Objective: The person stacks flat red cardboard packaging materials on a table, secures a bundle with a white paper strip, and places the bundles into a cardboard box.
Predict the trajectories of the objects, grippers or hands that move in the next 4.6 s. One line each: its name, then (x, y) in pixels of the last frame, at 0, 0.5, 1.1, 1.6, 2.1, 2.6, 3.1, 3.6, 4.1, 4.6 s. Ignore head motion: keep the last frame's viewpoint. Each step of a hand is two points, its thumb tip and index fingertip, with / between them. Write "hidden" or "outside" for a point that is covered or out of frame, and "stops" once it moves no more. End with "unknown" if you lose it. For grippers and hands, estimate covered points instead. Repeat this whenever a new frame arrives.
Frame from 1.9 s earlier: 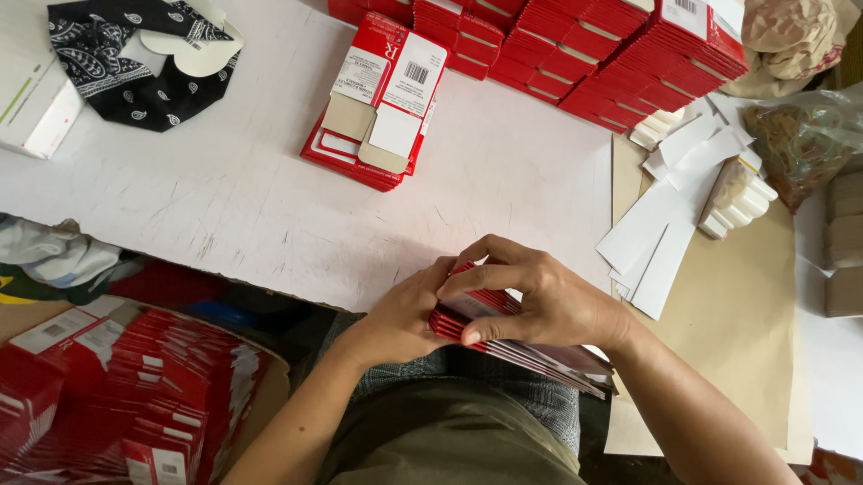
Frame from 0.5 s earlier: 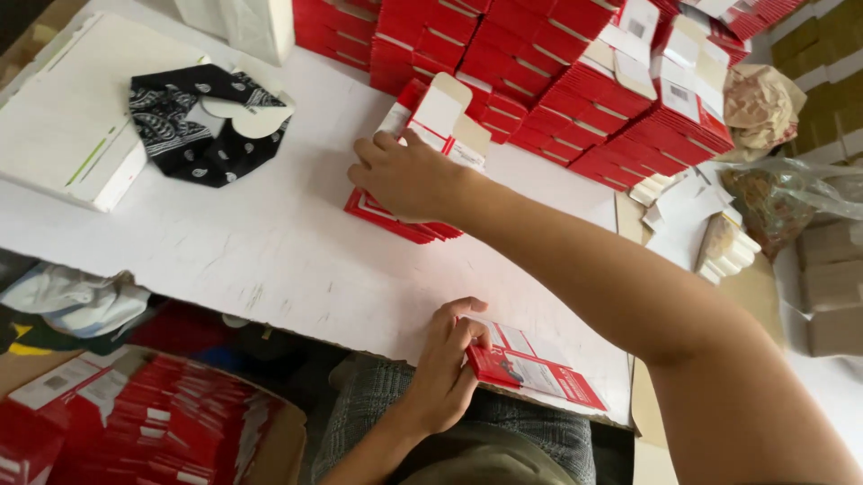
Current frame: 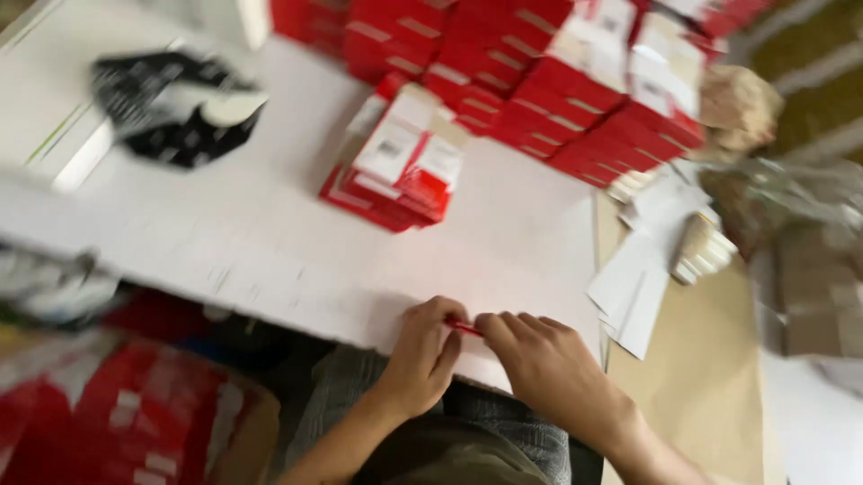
thin bunch of flat red cartons: (468, 329) (356, 372) (338, 353) (380, 326) (327, 359) (308, 352) (319, 355) (264, 444) (528, 343) hidden
thick stack of flat red cartons: (32, 420) (32, 420) (32, 420) outside outside outside outside (58, 474) (532, 316) (639, 308)
left hand: (457, 334)/(461, 320) (330, 384)/(313, 378) outside (99, 380)/outside (62, 411)/outside (61, 388)/outside outside outside (445, 334)/(432, 263) (547, 330)/(529, 222)
right hand: (495, 358)/(482, 328) (373, 365)/(364, 344) (371, 357)/(362, 338) (402, 322)/(402, 310) (364, 358)/(352, 346) (352, 358)/(336, 346) (355, 350)/(346, 342) (314, 418)/(304, 398) (487, 423)/(505, 350) (617, 332)/(696, 290)

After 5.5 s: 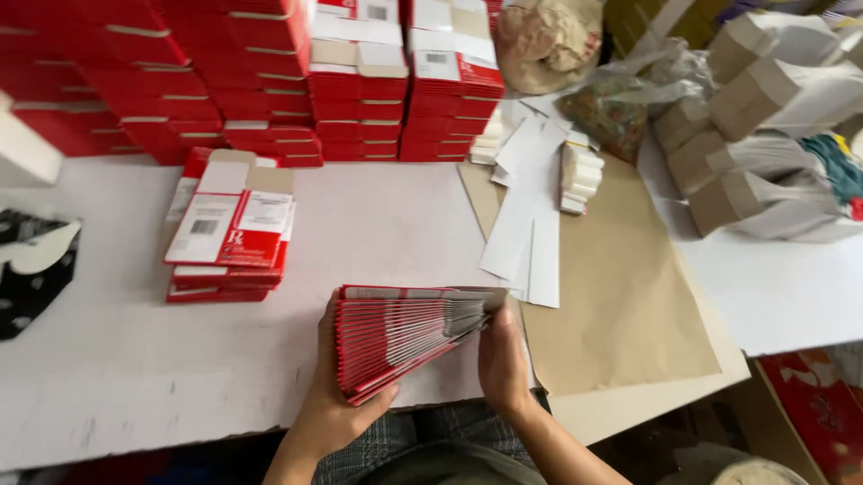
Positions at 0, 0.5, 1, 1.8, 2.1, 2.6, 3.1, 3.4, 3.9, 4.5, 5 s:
thick stack of flat red cartons: (405, 333) (401, 325) (391, 334) (407, 343) (401, 356) (396, 340) (393, 337) (391, 342) (405, 342) (384, 335) (381, 338)
left hand: (393, 384)/(341, 294) (391, 382)/(337, 291) (389, 378)/(351, 306) (392, 394)/(349, 304) (403, 415)/(311, 315) (403, 383)/(354, 320) (384, 360)/(359, 334) (395, 374)/(350, 327) (398, 379)/(366, 333) (394, 375)/(337, 320) (390, 366)/(302, 315)
right hand: (502, 313)/(481, 284) (479, 237)/(463, 248) (505, 291)/(497, 283) (455, 353)/(506, 283) (444, 369)/(471, 295) (423, 378)/(448, 289) (318, 373)/(328, 356) outside/(303, 312) (319, 451)/(319, 341) (440, 354)/(450, 257) (413, 357)/(454, 276)

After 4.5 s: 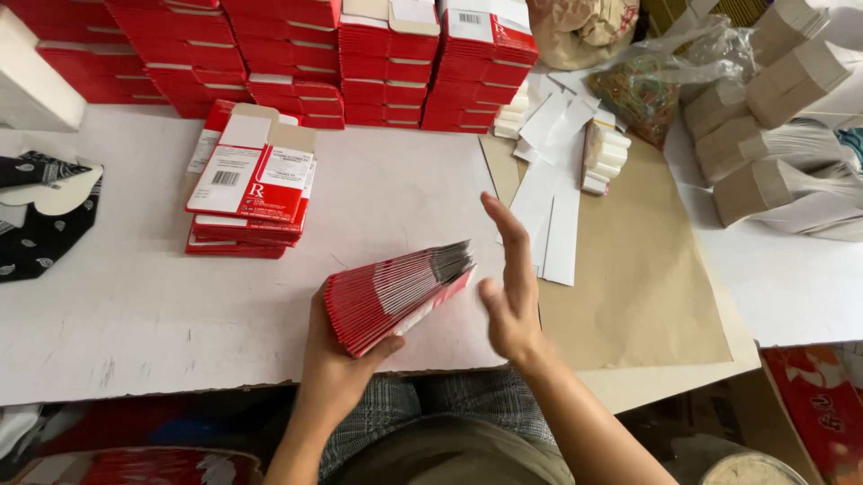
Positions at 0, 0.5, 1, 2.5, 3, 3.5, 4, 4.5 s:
thick stack of flat red cartons: (394, 294) (391, 296) (398, 272) (454, 324) (420, 306) (406, 301) stops
left hand: (401, 334)/(348, 275) (397, 325)/(315, 265) (390, 310)/(356, 259) (438, 355)/(403, 301) (413, 345)/(380, 277) (410, 345)/(339, 244) (410, 344)/(342, 244) (410, 346)/(351, 243)
right hand: (455, 309)/(470, 217) (422, 318)/(469, 241) (299, 334)/(343, 260) (578, 258)/(545, 272) (390, 267)/(387, 263) (373, 256)/(342, 251) (371, 272)/(354, 259) (369, 287)/(348, 269)

